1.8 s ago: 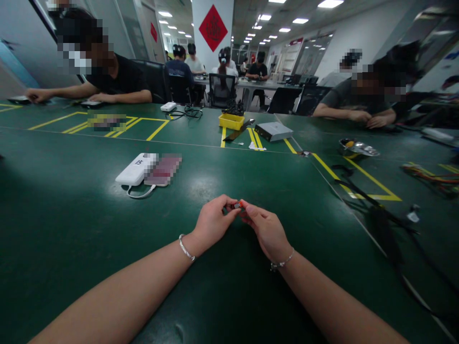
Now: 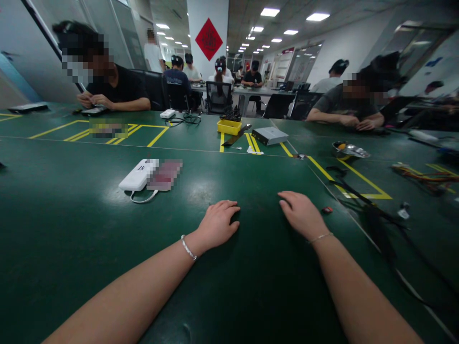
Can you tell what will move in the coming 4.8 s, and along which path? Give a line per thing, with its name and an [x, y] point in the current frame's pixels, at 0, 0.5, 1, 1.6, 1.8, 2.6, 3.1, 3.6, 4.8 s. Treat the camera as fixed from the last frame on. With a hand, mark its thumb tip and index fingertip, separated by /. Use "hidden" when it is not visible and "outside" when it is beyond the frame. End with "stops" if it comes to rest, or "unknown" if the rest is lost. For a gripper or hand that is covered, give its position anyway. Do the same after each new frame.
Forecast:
small metal and dark red switch: [325, 210] [324, 206] [308, 197] [234, 208] [235, 208] [240, 211] stops
small orange cap: [329, 209] hidden hidden hidden hidden [252, 209] [255, 207] [256, 209] [246, 207]
left hand: [239, 223]/[242, 210] [238, 223]/[242, 211] [238, 222]/[242, 210] [236, 205]/[237, 206] [235, 203]/[238, 207] [241, 215]/[244, 207] [243, 215]/[247, 212] [244, 217]/[245, 208] [241, 213]/[241, 210]
right hand: [283, 204]/[278, 197] [325, 210]/[321, 206] [306, 200]/[304, 197] [281, 202]/[281, 190] [320, 203]/[328, 199] [253, 209]/[253, 206] [258, 204]/[252, 206] [257, 205]/[253, 210] [248, 209]/[242, 204]

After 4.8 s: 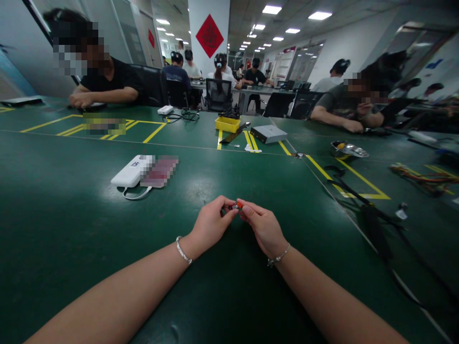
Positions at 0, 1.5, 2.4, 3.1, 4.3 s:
small metal and dark red switch: [235, 206] [317, 202] [323, 213] hidden [232, 206]
small orange cap: [240, 204] hidden [324, 211] stops
left hand: [235, 211]/[235, 208] [228, 209]/[230, 202] [231, 218]/[233, 203] [234, 220]/[234, 202] [236, 210]/[240, 202]
right hand: [242, 207]/[237, 201] [319, 201]/[315, 200] [235, 224]/[232, 204] [324, 213]/[315, 205] [241, 215]/[236, 206]

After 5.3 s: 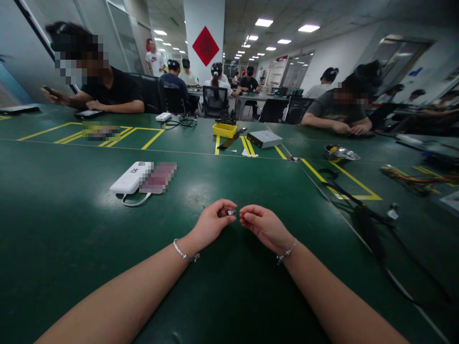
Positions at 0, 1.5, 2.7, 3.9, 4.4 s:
small metal and dark red switch: [231, 212] [236, 216] [233, 215] [321, 215] [321, 215]
small orange cap: hidden [243, 212] [237, 211] [323, 213] [323, 213]
right hand: [244, 215]/[242, 212] [245, 209]/[246, 211] [239, 213]/[237, 209] [283, 202]/[279, 193] [270, 205]/[270, 197]

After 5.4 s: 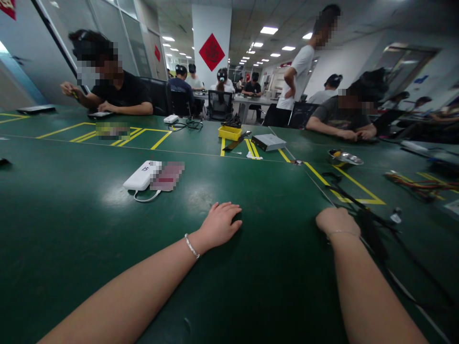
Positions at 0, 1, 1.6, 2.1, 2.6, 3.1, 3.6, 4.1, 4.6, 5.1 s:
left hand: [241, 222]/[243, 211] [240, 214]/[240, 207] [240, 216]/[241, 207] [242, 218]/[245, 210] [243, 221]/[245, 211] [243, 216]/[245, 209] [243, 219]/[245, 210] [242, 220]/[238, 214] [241, 217]/[246, 209] [241, 213]/[242, 203]
right hand: [325, 218]/[324, 216] [300, 203]/[305, 199] [266, 204]/[264, 203] [253, 211]/[257, 210] [254, 210]/[251, 209] [255, 206]/[254, 208] [258, 204]/[257, 208] [254, 208]/[251, 207] stops

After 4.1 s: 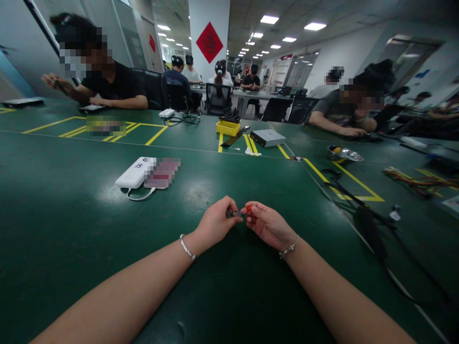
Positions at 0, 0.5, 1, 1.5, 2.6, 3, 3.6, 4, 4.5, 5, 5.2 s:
small metal and dark red switch: [237, 214] [237, 211] [241, 207] [241, 206] [240, 209] [246, 210] [320, 207] [320, 207] [320, 208] [296, 209] [285, 209]
small orange cap: [249, 208] [250, 208] [250, 209] [250, 205] [245, 205] [290, 206] [323, 206] [324, 207] [325, 211] stops
left hand: [239, 219]/[235, 213] [238, 216]/[243, 208] [238, 212]/[239, 201] [238, 208]/[243, 203] [236, 208]/[235, 208] [242, 215]/[242, 211] [232, 213]/[235, 209] [235, 214]/[239, 208] [238, 217]/[241, 200] [238, 217]/[241, 203] [238, 217]/[241, 205]
right hand: [251, 208]/[248, 206] [253, 207]/[250, 206] [253, 209]/[251, 205] [252, 209]/[252, 204] [246, 210]/[241, 203] [251, 205]/[248, 203] [324, 206]/[321, 207] [294, 197]/[289, 190] [282, 206]/[274, 196] [317, 207]/[311, 203] [317, 203]/[313, 202]

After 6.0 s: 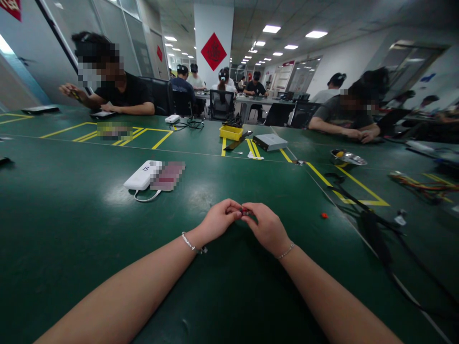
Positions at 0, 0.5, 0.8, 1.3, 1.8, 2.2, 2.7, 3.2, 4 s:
small metal and dark red switch: [242, 212] [239, 209] [236, 204] [237, 205] [238, 209] [239, 207] [238, 209] [239, 210] [239, 206]
small orange cap: [324, 216] hidden hidden hidden [249, 210] [253, 214] [253, 210] [249, 213] [256, 209]
left hand: [241, 214]/[243, 211] [238, 209]/[241, 206] [234, 205]/[239, 202] [236, 206]/[239, 203] [241, 214]/[241, 207] [239, 206]/[241, 211] [241, 215]/[240, 209] [240, 217]/[238, 210] [239, 207]/[242, 215]
right hand: [245, 217]/[240, 210] [294, 203]/[296, 193] [321, 214]/[318, 210] [262, 210]/[260, 208] [251, 213]/[250, 207] [255, 206]/[253, 211] [256, 207]/[254, 208] [251, 216]/[250, 207] [258, 204]/[256, 209]

